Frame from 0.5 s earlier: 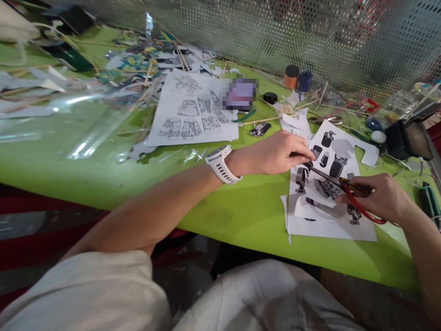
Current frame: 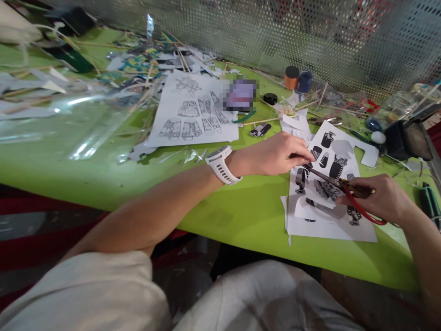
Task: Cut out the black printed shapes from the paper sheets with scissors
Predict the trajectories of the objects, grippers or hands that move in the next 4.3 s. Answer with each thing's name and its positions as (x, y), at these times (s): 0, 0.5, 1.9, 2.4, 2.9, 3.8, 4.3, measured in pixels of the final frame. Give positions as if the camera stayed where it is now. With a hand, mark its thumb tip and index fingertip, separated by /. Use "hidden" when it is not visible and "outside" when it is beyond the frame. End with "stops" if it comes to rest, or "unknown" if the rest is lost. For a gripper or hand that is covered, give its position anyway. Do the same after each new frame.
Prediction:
red-handled scissors: (342, 185) (341, 185) hidden hidden (365, 160) (349, 170) (342, 175)
black printed paper cutout: (306, 165) (305, 165) (321, 179) (325, 182) (334, 169) (318, 153) (316, 153)
left hand: (306, 160)/(315, 163) (305, 160)/(314, 163) (322, 176)/(327, 177) (323, 184)/(331, 180) (323, 179)/(324, 166) (322, 155)/(319, 155) (321, 155)/(320, 154)

